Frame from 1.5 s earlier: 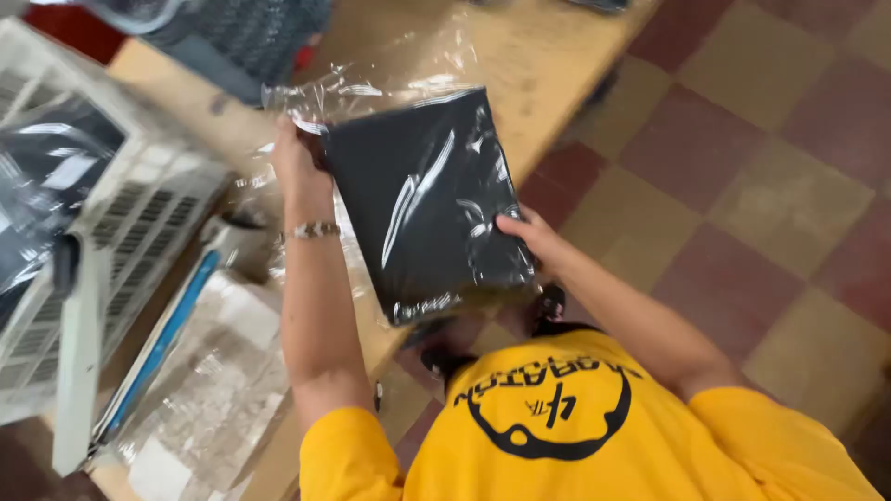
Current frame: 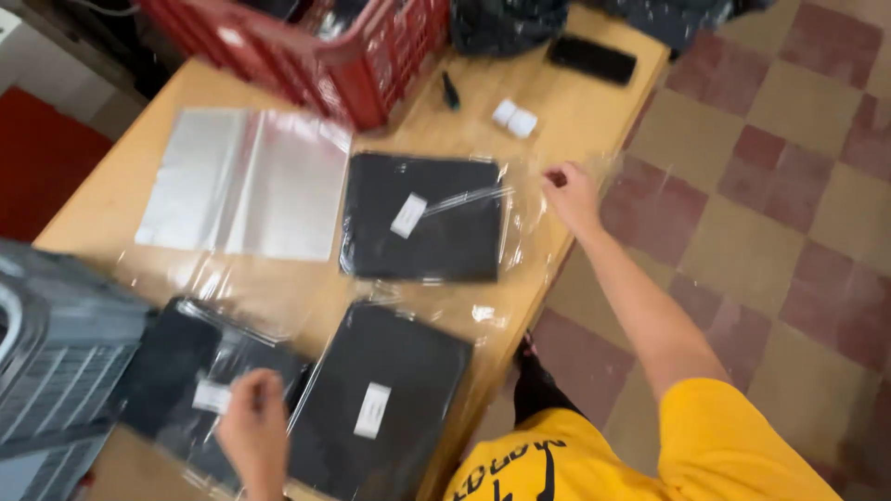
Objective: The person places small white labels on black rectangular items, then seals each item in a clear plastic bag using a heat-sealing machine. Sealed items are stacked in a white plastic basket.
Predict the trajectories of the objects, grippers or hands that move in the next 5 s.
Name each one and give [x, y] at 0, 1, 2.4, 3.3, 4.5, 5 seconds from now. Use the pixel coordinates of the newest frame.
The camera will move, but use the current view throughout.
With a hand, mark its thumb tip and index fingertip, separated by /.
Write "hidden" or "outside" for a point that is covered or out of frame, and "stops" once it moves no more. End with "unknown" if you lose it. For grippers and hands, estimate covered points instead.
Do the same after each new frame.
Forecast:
small white label: hidden hidden [490, 126] [511, 153] [400, 401] outside
small stack of white labels: [515, 118] [512, 128] [508, 137] stops
left hand: [273, 382]/[273, 380] [503, 137]/[497, 127] [482, 126]/[473, 134] [532, 150]/[518, 144] [415, 411]/[417, 406] outside
right hand: [544, 181]/[543, 175] [510, 151]/[516, 130] [506, 126]/[508, 124] [517, 161]/[513, 154] [419, 372]/[411, 383] outside

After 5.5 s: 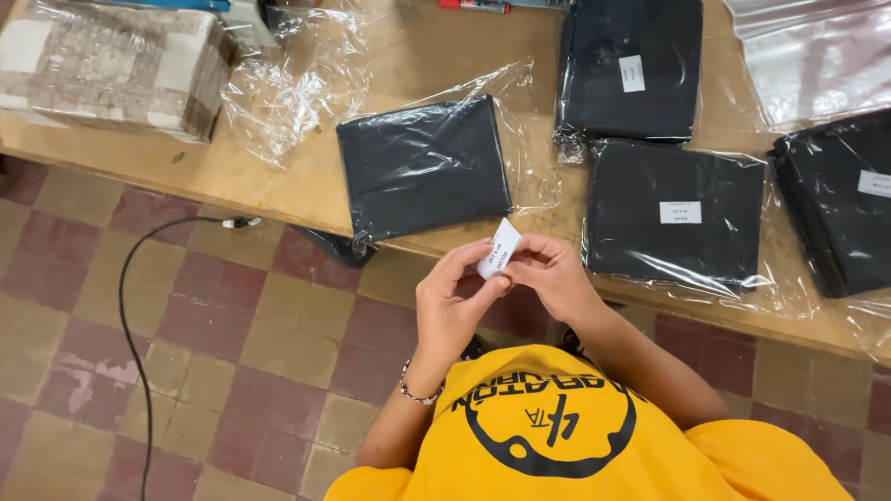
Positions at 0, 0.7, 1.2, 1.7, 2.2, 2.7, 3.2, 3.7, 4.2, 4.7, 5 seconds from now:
black rectangular pack in clear plastic bag: [425, 168] [425, 168] [425, 168] [425, 168] [425, 168] [417, 168] [399, 142] [400, 145] [411, 170] [407, 159] [390, 177]
small white label: [498, 249] [635, 231] [712, 213] [673, 201] [604, 176] [602, 144] [497, 147] [413, 169] [419, 182] [408, 168] [350, 191]
left hand: [510, 279]/[492, 248] [624, 251]/[618, 240] [697, 211]/[693, 213] [663, 219]/[660, 222] [617, 198]/[613, 192] [532, 127]/[530, 129] [527, 92]/[528, 106] [486, 99]/[494, 89] [489, 104]/[465, 96] [451, 40]/[449, 45] [293, 49]/[302, 53]
right hand: [498, 265]/[500, 250] [625, 246]/[629, 242] [887, 227]/outside outside [604, 193]/[603, 194] [605, 153]/[613, 144] [542, 131]/[543, 120] [475, 121]/[471, 126] [545, 201]/[548, 197] [472, 203]/[483, 205] [430, 225]/[457, 182]

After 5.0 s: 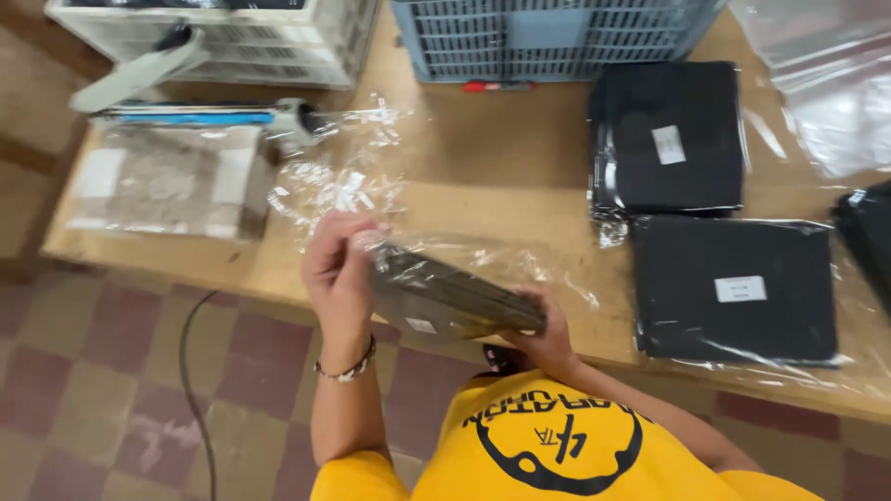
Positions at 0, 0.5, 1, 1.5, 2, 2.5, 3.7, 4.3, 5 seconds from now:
black rectangular pack in clear plastic bag: [452, 292] [305, 403] outside outside [24, 352] [167, 219] [211, 227] stops
small white label: [420, 326] hidden hidden hidden hidden [118, 225] [185, 212] stops
left hand: [371, 230]/[379, 232] outside/[86, 478] outside outside outside outside [113, 119]/[118, 124] [131, 123]/[134, 125] [127, 119]/[127, 123]
right hand: [494, 331]/[516, 284] [442, 438]/[392, 356] [187, 447]/[173, 433] [43, 459]/[56, 432] [25, 301]/[94, 329] [192, 226]/[212, 252] [235, 106]/[239, 107] [210, 72]/[213, 82] [219, 98]/[221, 98]

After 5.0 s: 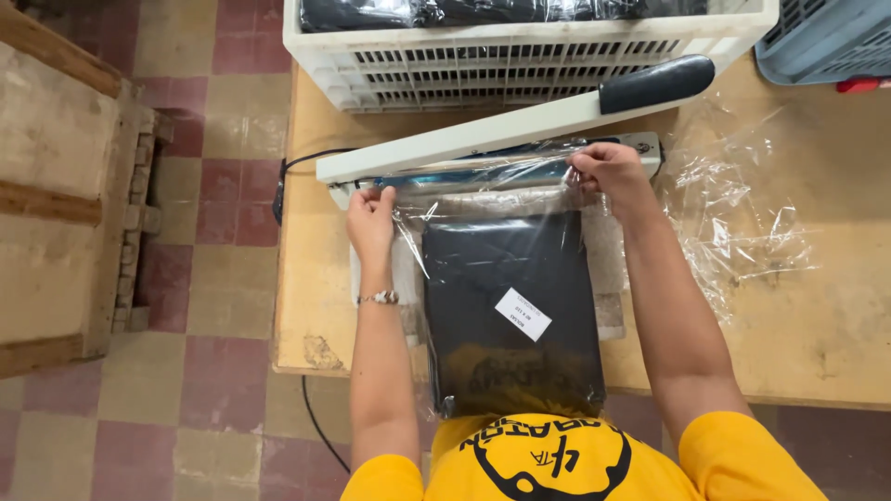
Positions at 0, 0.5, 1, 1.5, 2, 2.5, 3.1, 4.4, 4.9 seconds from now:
black rectangular pack in clear plastic bag: [511, 313] [511, 313] [506, 299] [506, 298] [501, 290] [506, 289] [506, 286] [497, 275] [499, 288]
small white label: [522, 315] [521, 310] [515, 295] [517, 294] [510, 281] [517, 286] [519, 283] [509, 263] [516, 274]
heat sealer lever with black grip: [515, 125] [515, 125] [515, 125] [515, 125] [515, 125] [515, 125] [515, 125] [515, 125] [500, 144]
left hand: [390, 193]/[381, 197] [401, 207]/[398, 208] [394, 208]/[385, 209] [395, 210]/[395, 201] [343, 128]/[326, 137] [406, 153]/[405, 143] [392, 142]/[385, 141] [397, 173]/[381, 159] [535, 290]/[525, 225]
right hand: [572, 160]/[570, 159] [561, 173]/[571, 179] [574, 174]/[590, 164] [581, 166]/[569, 163] [585, 150]/[597, 144] [569, 128]/[560, 114] [565, 127]/[563, 112] [661, 165]/[656, 164] [523, 112]/[550, 111]

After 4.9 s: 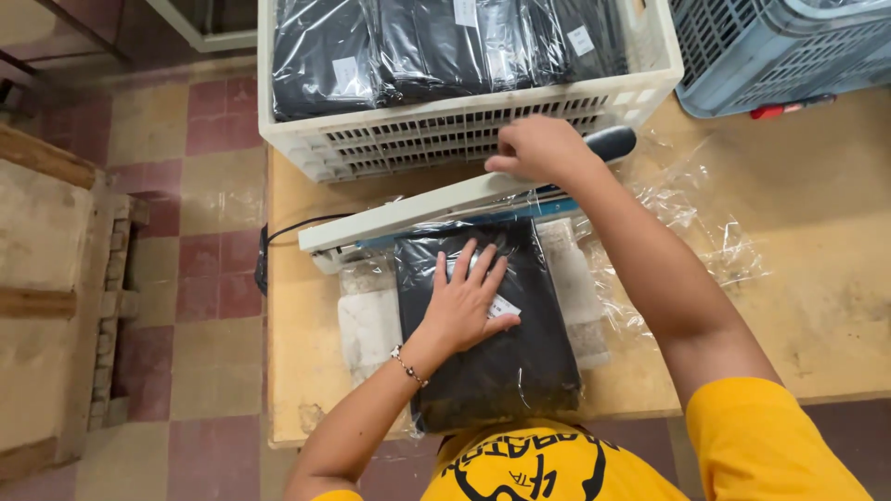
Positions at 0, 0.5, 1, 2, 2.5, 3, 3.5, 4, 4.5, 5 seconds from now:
heat sealer lever with black grip: [469, 192] [465, 201] [460, 205] stops
left hand: [521, 322]/[502, 262] [526, 309]/[507, 254] [545, 286]/[527, 235] [548, 279]/[529, 231] [416, 330]/[391, 314] [415, 416]/[414, 413] [395, 424]/[398, 428] [389, 430]/[389, 428] [412, 342]/[386, 337] [435, 312]/[404, 328]
right hand: [486, 162]/[510, 159] [496, 184]/[514, 169] [495, 186]/[513, 174] [498, 193]/[513, 179] stops

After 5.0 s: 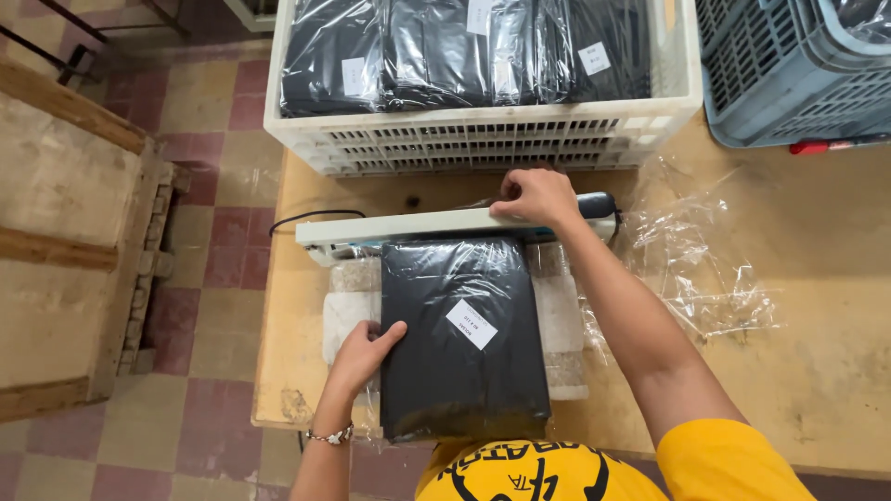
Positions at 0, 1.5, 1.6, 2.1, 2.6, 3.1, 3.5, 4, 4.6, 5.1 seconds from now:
black rectangular pack in clear plastic bag: [462, 338] [471, 337] [472, 338] [478, 346] [471, 359] [459, 374] [465, 386] [460, 381] [456, 392] [466, 382]
small white label: [471, 324] [478, 322] [479, 323] [487, 326] [484, 345] [474, 366] [481, 391] [480, 395] [475, 419] [483, 412]
heat sealer lever with black grip: [457, 221] [454, 222] [454, 222] [456, 219] [453, 204] [459, 200] stops
left hand: [410, 324]/[384, 333] [420, 334]/[401, 318] [421, 335]/[404, 315] [437, 332]/[411, 311] [427, 357]/[412, 323] [405, 303]/[401, 285] [419, 312]/[410, 296] [401, 348]/[365, 312] [413, 384]/[387, 364] [399, 359]/[372, 328]
right hand: [490, 210]/[506, 197] [490, 210]/[506, 198] [490, 210]/[506, 198] [487, 210]/[503, 197] [493, 194]/[497, 181] [452, 276]/[474, 270] [308, 288]/[324, 293] [532, 272]/[538, 242] [512, 304]/[513, 282] [540, 294]/[536, 281]

